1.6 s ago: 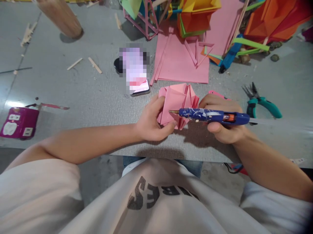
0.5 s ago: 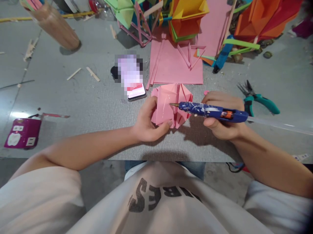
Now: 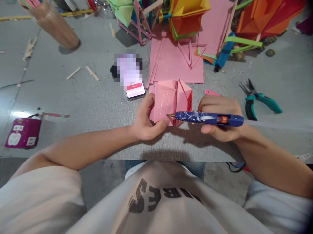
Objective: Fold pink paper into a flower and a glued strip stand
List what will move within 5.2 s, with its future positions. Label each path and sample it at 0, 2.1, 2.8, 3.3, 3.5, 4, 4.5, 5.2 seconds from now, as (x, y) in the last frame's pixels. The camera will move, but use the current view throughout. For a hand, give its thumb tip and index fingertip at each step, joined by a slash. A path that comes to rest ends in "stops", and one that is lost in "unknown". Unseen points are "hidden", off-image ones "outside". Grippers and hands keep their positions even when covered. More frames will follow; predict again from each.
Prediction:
pink folded paper flower: (171, 102) (176, 116) (177, 117) (176, 114) (172, 108) (172, 102) (173, 105) (176, 111)
blue hot glue gun: (208, 118) (232, 117) (230, 115) (233, 112) (235, 110) (216, 121) (217, 118) (232, 106)
left hand: (169, 124)/(165, 103) (172, 139)/(170, 122) (168, 140)/(166, 116) (165, 141)/(164, 113) (162, 132)/(159, 97) (161, 118)/(161, 95) (163, 123)/(162, 93) (162, 129)/(166, 98)
right hand: (195, 136)/(204, 127) (224, 137)/(209, 122) (219, 135)/(213, 121) (215, 131)/(216, 118) (217, 129)/(208, 114) (205, 139)/(206, 126) (205, 133)/(209, 124) (211, 120)/(213, 117)

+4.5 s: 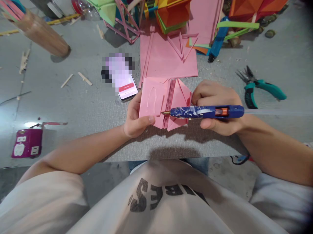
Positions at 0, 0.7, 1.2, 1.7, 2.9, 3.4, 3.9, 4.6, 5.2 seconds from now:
pink folded paper flower: (165, 103) (168, 108) (165, 97) (165, 96) (159, 91) (161, 95) (163, 100) (159, 91) (171, 90)
blue hot glue gun: (206, 112) (216, 98) (221, 109) (199, 118) (214, 101) (312, 32) (307, 92) outside outside
left hand: (155, 122)/(153, 91) (155, 128)/(157, 96) (152, 116)/(155, 89) (151, 114)/(157, 94) (147, 106)/(146, 94) (147, 105)/(152, 89) (150, 106)/(156, 92) (145, 102)/(149, 84) (154, 99)/(152, 103)
right hand: (197, 129)/(204, 118) (202, 114)/(207, 111) (216, 130)/(203, 119) (192, 132)/(196, 125) (206, 119)/(199, 110) (291, 56)/(255, 62) (303, 103)/outside (175, 79)/(183, 90) (180, 93)/(193, 97)

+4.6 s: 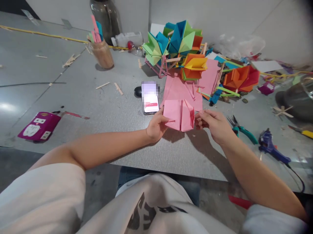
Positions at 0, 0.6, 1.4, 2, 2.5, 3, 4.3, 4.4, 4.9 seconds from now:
pink folded paper flower: (179, 115) (187, 117) (190, 118) (189, 125) (190, 124) (190, 124) (186, 128) stops
left hand: (170, 120)/(173, 108) (175, 120)/(172, 122) (173, 126)/(176, 120) (176, 130)/(177, 117) (184, 131)/(185, 126) (189, 134)/(189, 125) (181, 121)/(187, 120) (180, 118)/(186, 121) (183, 120)/(184, 124)
right hand: (194, 111)/(194, 119) (194, 120)/(201, 126) (194, 123)/(202, 123) (192, 127)/(203, 130) (188, 135)/(196, 132) (187, 135)/(195, 132) (192, 138)/(200, 129) (193, 136)/(201, 128) (192, 137)/(202, 126)

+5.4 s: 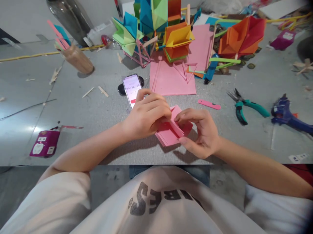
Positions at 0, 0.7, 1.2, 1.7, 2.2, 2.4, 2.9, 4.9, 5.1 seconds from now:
pink folded paper flower: (173, 127) (171, 128) (173, 128) (174, 125) (175, 118) (173, 118) (172, 122) (183, 128) (175, 126)
left hand: (170, 114)/(167, 119) (131, 91)/(122, 79) (130, 95)/(124, 83) (124, 92)/(125, 93) (150, 122)/(151, 106) (163, 138)/(160, 111) (158, 131)/(160, 123) (167, 143)/(166, 129) (165, 136)/(164, 129)
right hand: (178, 140)/(181, 122) (183, 124)/(184, 112) (184, 123)/(187, 110) (186, 120)/(188, 110) (194, 114)/(199, 110) (193, 118)/(197, 114) (190, 123)/(186, 123) (188, 137)/(186, 137) (182, 130)/(175, 128)

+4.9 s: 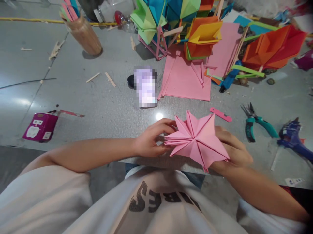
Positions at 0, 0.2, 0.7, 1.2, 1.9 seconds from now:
pink folded paper flower: (197, 139) (188, 135) (190, 130) (178, 130) (180, 130)
left hand: (175, 151)/(176, 136) (174, 142)/(175, 135) (172, 140)/(174, 130) (172, 143)/(164, 139) (172, 138)/(162, 139)
right hand: (203, 152)/(199, 150) (196, 142)/(191, 140) (196, 134)/(195, 133) (184, 136)/(184, 137) (180, 136)/(190, 142)

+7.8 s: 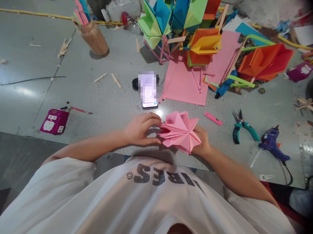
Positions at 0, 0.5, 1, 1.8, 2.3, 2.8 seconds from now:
pink folded paper flower: (179, 131) (170, 129) (175, 126) (178, 127) (172, 125) (177, 126)
left hand: (160, 140)/(162, 125) (154, 140)/(158, 138) (153, 122)/(151, 119) (152, 114)/(150, 108) (161, 141)/(165, 122) (178, 147)/(186, 137)

